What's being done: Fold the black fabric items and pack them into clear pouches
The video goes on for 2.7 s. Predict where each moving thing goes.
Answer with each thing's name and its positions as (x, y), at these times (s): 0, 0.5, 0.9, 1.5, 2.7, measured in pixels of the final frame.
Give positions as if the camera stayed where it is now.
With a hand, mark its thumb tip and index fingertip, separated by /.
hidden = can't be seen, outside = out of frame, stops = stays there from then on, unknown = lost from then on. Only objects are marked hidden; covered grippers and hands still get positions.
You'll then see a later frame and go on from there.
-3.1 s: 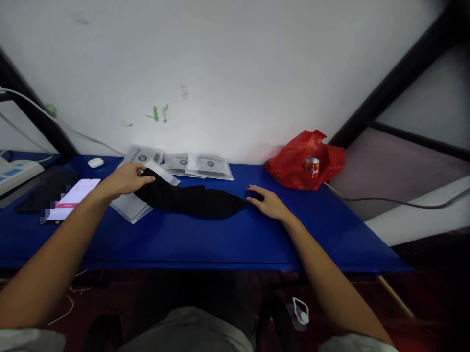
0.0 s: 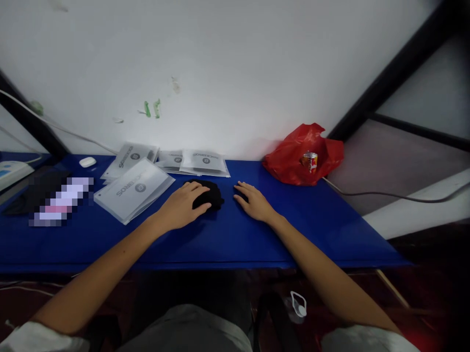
black fabric item: (208, 196) (205, 193) (206, 196) (200, 199) (193, 196)
left hand: (209, 203)/(211, 191) (204, 200)/(207, 200) (204, 194)/(209, 190) (196, 205)/(199, 193) (141, 205)/(144, 210)
right hand: (235, 196)/(232, 187) (225, 206)/(219, 203) (236, 193)/(225, 187) (215, 212)/(207, 203) (181, 203)/(177, 194)

